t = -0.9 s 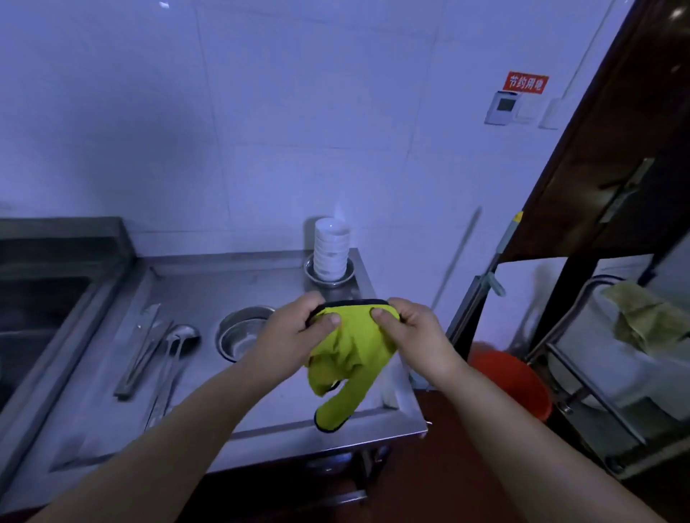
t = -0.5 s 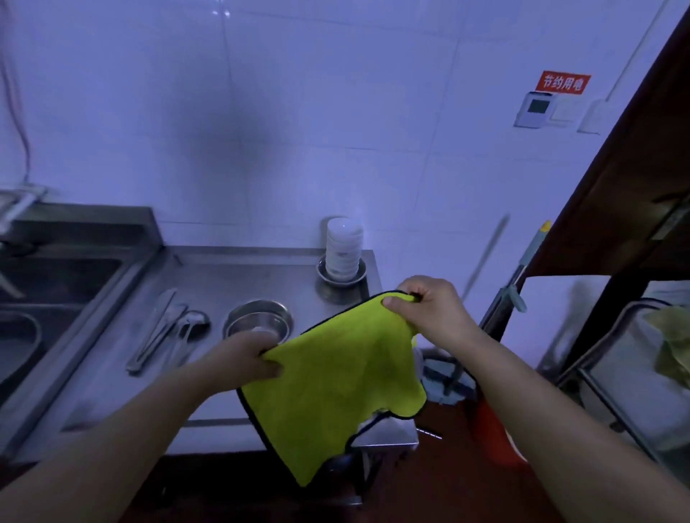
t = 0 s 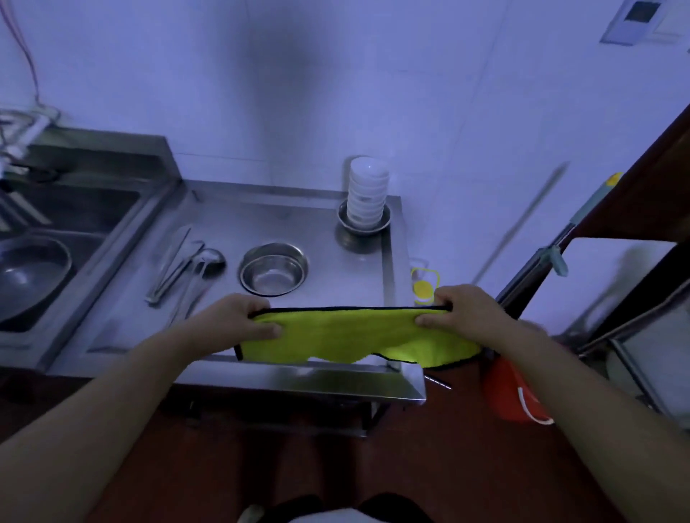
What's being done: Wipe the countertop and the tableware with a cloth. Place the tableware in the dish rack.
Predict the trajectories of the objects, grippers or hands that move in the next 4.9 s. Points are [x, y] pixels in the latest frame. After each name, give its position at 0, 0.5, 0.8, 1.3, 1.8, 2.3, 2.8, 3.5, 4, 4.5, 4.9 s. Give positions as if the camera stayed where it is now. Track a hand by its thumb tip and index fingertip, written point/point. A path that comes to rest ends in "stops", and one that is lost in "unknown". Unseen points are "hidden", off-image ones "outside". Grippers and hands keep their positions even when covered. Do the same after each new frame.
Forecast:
yellow-green cloth with black trim: [350, 334] [332, 373] [325, 363] [328, 363] [333, 351] stops
steel serving tongs: [172, 267] [172, 267] [172, 267] [172, 267] [172, 267] [172, 267] [172, 267] [177, 259] [176, 259] [103, 265] outside
bunch of steel ladles: [195, 286] [195, 286] [195, 286] [195, 286] [195, 286] [195, 286] [195, 286] [185, 289] [191, 284] [168, 285] [120, 316]
left hand: [280, 331]/[267, 330] [268, 327]/[258, 341] [271, 305]/[261, 311] [249, 410]/[258, 373] [221, 361]/[222, 343] [84, 350]/[95, 336] [97, 300]/[106, 286] [159, 266]/[158, 256] [153, 271]/[151, 263] [72, 282]/[68, 278] outside
right hand: [415, 320]/[451, 313] [392, 342]/[395, 332] [384, 326]/[387, 316] [388, 398]/[381, 373] [342, 358]/[336, 349] [208, 337]/[207, 334] [168, 291]/[174, 290] [178, 272]/[183, 275] [185, 270]/[187, 270] [152, 271]/[158, 271] [100, 308]/[108, 309]

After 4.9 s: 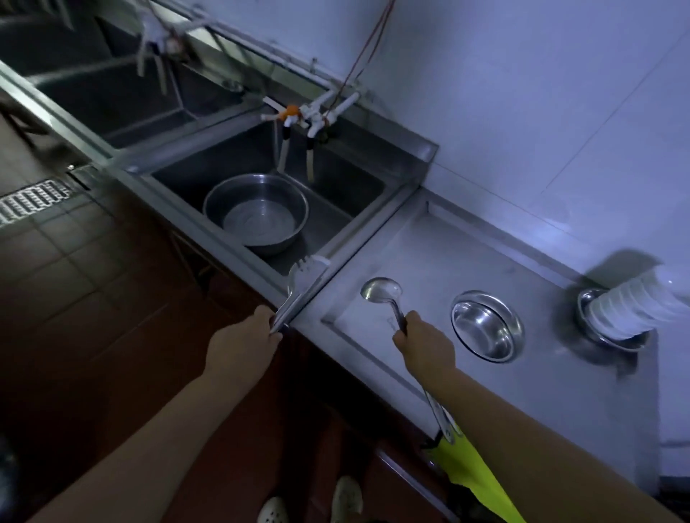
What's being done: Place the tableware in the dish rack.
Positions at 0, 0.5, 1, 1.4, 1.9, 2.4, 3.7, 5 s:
steel serving tongs: [292, 301] [242, 448] outside hidden hidden hidden hidden hidden
bunch of steel ladles: [408, 340] [402, 426] outside hidden hidden hidden hidden hidden
left hand: [283, 326]/[270, 312] [236, 499]/[212, 484] outside unknown
right hand: [402, 327]/[410, 333] [402, 410]/[411, 416] outside outside unknown

